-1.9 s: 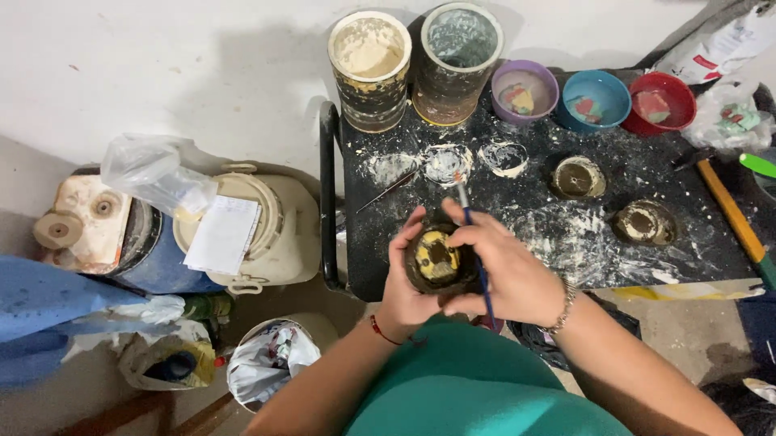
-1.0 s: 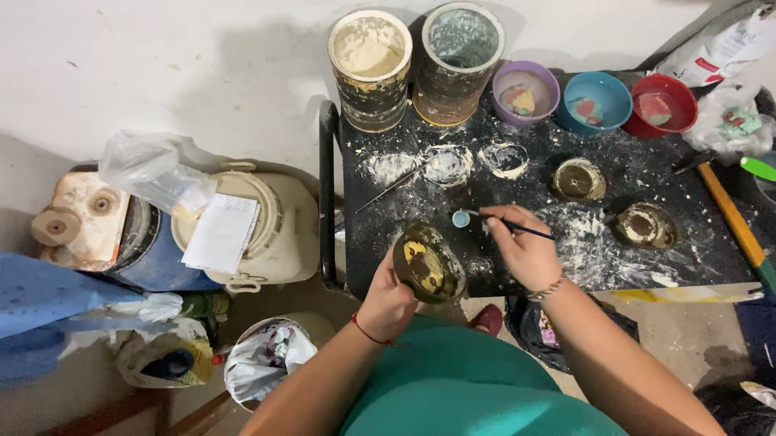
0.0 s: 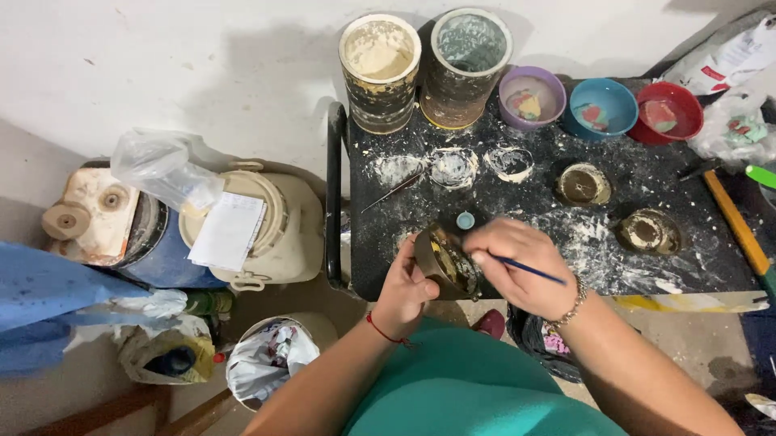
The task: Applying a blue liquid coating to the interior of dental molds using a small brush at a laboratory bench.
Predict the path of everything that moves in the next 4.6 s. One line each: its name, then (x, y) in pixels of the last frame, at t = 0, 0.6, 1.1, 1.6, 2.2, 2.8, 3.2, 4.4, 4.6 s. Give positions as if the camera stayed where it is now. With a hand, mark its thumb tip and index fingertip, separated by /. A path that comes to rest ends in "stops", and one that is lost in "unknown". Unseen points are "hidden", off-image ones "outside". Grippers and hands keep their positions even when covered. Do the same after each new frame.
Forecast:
blue-handled paintbrush: (507, 260) (525, 282) (533, 278) (549, 271) (520, 262) (511, 270) (516, 236) (515, 270) (531, 276)
brass dental mold with yellow residue: (446, 262) (448, 260) (449, 259) (441, 255) (469, 261) (458, 293) (424, 254) (443, 266) (444, 267)
left hand: (442, 293)/(437, 235) (452, 295)/(433, 228) (460, 302)/(433, 221) (452, 297)/(422, 221) (455, 306)/(434, 223) (418, 257)/(474, 283) (385, 251)/(420, 234) (417, 261)/(434, 230) (420, 265)/(436, 231)
right hand: (479, 256)/(473, 264) (500, 269)/(497, 282) (495, 269)/(491, 277) (520, 265)/(507, 262) (468, 302)/(510, 262) (475, 327)/(478, 267) (499, 231)/(493, 222) (491, 259)/(481, 265) (501, 259)/(487, 265)

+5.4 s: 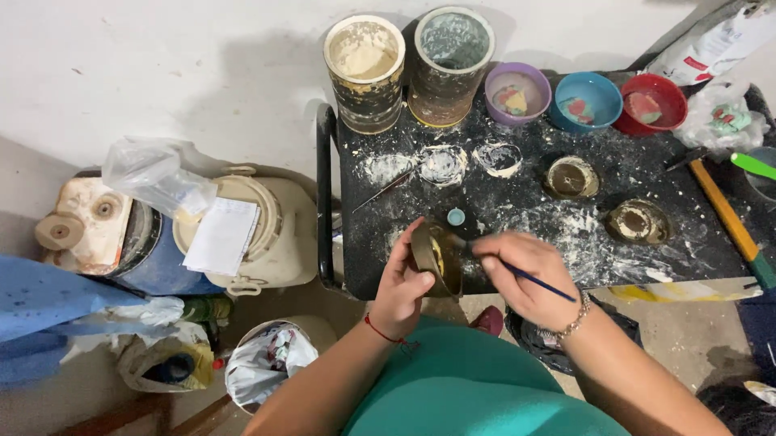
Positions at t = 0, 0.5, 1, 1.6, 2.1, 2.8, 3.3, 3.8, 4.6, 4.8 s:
blue-handled paintbrush: (512, 269) (522, 261) (534, 261) (630, 211) (633, 228) (526, 243) (493, 231) (531, 227) (500, 281) (504, 285)
brass dental mold with yellow residue: (436, 258) (443, 255) (521, 265) (568, 231) stops
brass dental mold with cream residue: (639, 223) (639, 223) (639, 223) (631, 217) (597, 223) (421, 269) (416, 260) (423, 259) (431, 265) (431, 266)
left hand: (434, 276)/(418, 221) (447, 292)/(425, 224) (500, 297)/(491, 233) (522, 283)/(531, 263) (560, 281)/(546, 234) (382, 261)/(439, 250) (379, 246)/(443, 255) (384, 235)/(447, 244) (404, 243)/(448, 251) (396, 243)/(449, 256)
right hand: (488, 261)/(480, 267) (507, 274)/(495, 262) (530, 300)/(525, 252) (603, 255)/(616, 210) (595, 261)/(618, 213) (511, 240)/(503, 234) (480, 229)/(477, 225) (507, 223)/(493, 218) (472, 278)/(465, 287) (476, 284)/(471, 291)

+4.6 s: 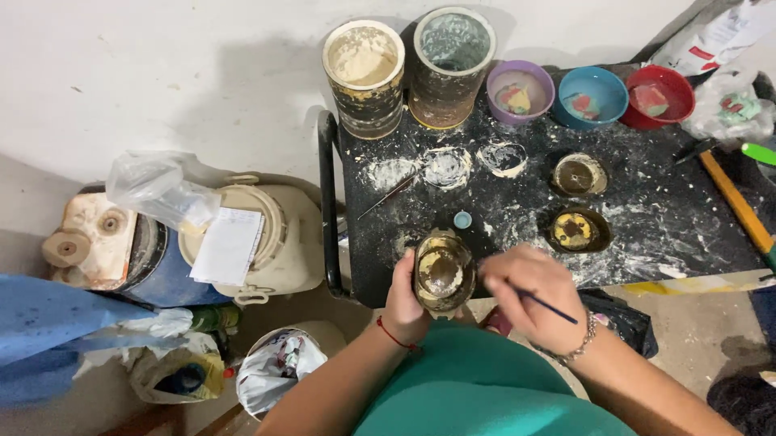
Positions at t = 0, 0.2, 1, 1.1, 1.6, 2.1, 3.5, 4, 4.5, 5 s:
blue-handled paintbrush: (517, 288) (520, 292) (495, 237) (502, 238) (498, 289) (489, 294) (504, 300) (507, 307) (543, 279) (505, 229)
brass dental mold with cream residue: (443, 271) (444, 272) (434, 266) (434, 266) (438, 272) (436, 276) (446, 276) (445, 284) (446, 288) (431, 279)
left hand: (414, 250)/(459, 255) (406, 249)/(461, 261) (398, 245)/(450, 249) (399, 245)/(450, 248) (407, 253)/(444, 253) (411, 259)/(449, 251) (413, 256)/(444, 249) (413, 252)/(460, 262) (409, 250)/(461, 271) (393, 252)/(445, 264)
right hand: (488, 286)/(481, 295) (492, 291)/(486, 298) (482, 233)/(477, 227) (489, 233)/(483, 226) (473, 281)/(461, 278) (470, 283)/(460, 282) (487, 293)/(483, 304) (477, 299)/(465, 299) (516, 275)/(501, 274) (489, 226)/(488, 223)

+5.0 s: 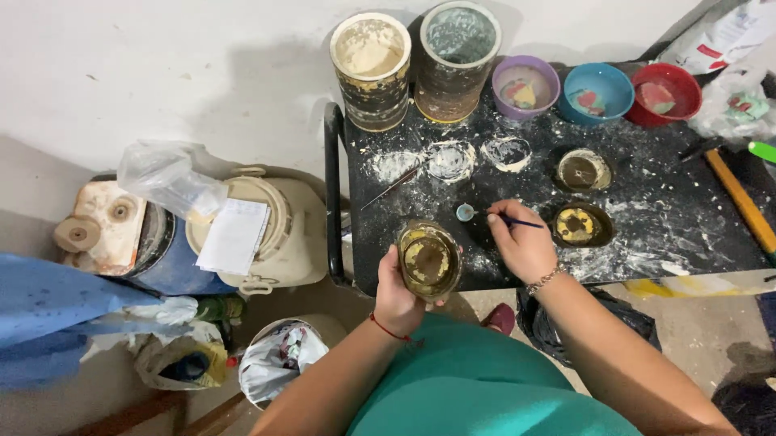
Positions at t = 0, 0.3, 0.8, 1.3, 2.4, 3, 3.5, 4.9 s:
blue-handled paintbrush: (506, 219) (538, 221) (501, 291) (507, 306) (506, 220) (503, 259) (503, 247) (510, 243)
brass dental mold with cream residue: (429, 259) (432, 256) (442, 257) (446, 261) (426, 242) (432, 243) (435, 248) (472, 257)
left hand: (393, 237)/(446, 250) (405, 245)/(435, 223) (409, 259)/(436, 218) (410, 255)/(447, 231) (434, 273)/(397, 217) (450, 277)/(413, 211) (454, 274)/(419, 213) (452, 306)/(437, 221)
right hand: (490, 216)/(490, 213) (521, 222)/(509, 220) (480, 284)/(471, 290) (476, 293)/(458, 287) (495, 216)/(491, 214) (480, 249)/(471, 255) (480, 240)/(473, 247) (491, 290)/(496, 248)

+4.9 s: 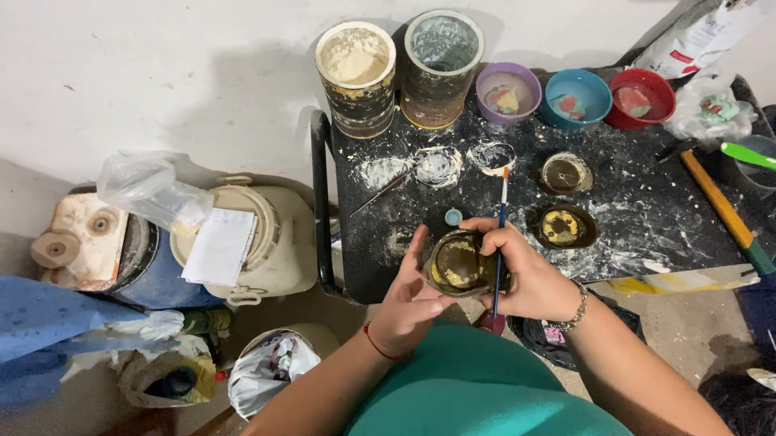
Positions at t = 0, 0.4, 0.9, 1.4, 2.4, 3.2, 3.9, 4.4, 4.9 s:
blue-handled paintbrush: (500, 248) (483, 269) (509, 223) (495, 226) (498, 271) (517, 269) (480, 267) (501, 262) (508, 265)
brass dental mold with cream residue: (462, 263) (451, 308) (410, 263) (417, 255) (430, 256) (433, 255) (448, 266) (466, 265) (473, 271)
left hand: (444, 312)/(427, 228) (414, 260)/(457, 265) (370, 251)/(426, 234) (385, 268)/(408, 251) (430, 279)/(411, 219) (439, 289)/(409, 221) (441, 304)/(431, 229) (436, 309)/(419, 228) (404, 281)/(423, 224)
right hand: (481, 295)/(485, 254) (476, 328)/(471, 291) (495, 219)/(485, 192) (477, 225)/(473, 219) (471, 261)/(472, 270) (483, 260)/(479, 265) (440, 310)/(469, 262) (463, 304)/(486, 258) (473, 312)/(489, 261)

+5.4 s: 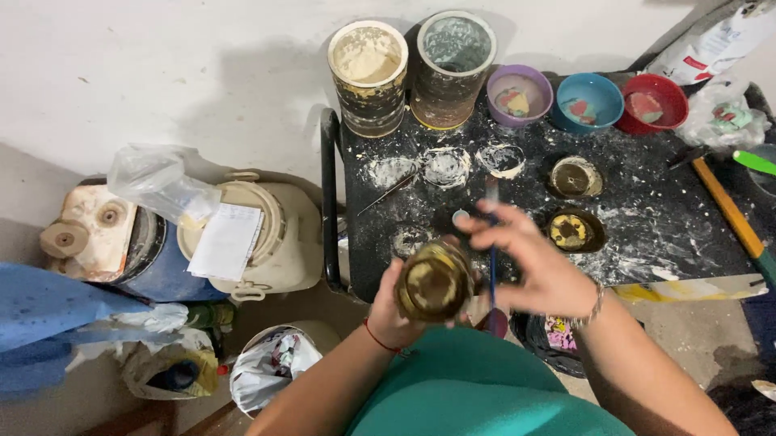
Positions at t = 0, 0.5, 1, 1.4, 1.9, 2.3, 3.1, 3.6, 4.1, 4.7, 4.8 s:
blue-handled paintbrush: (492, 254) (504, 226) (504, 255) (495, 272) (512, 262) (516, 268) (518, 279) (528, 291) (522, 274) (618, 263) (644, 249)
brass dental mold with cream residue: (434, 282) (427, 260) (434, 262) (437, 267) (438, 265) (438, 262) (443, 262) (442, 265) (480, 273) (587, 258) (608, 245)
left hand: (397, 251)/(457, 258) (398, 265)/(406, 229) (402, 264)/(418, 234) (406, 257)/(430, 237) (408, 255)/(429, 230) (425, 266)/(425, 226) (445, 288)/(425, 227) (446, 295)/(426, 227) (477, 313)/(459, 240) (573, 285)/(552, 211) (589, 277)/(557, 207)
right hand: (476, 290)/(472, 243) (485, 227)/(478, 220) (482, 250)/(461, 244) (472, 265)/(464, 272) (489, 258)/(479, 260) (491, 261)/(483, 266) (494, 274)/(487, 282) (501, 275)/(491, 281) (479, 317)/(513, 267) (582, 292)/(611, 255) (604, 274)/(635, 237)

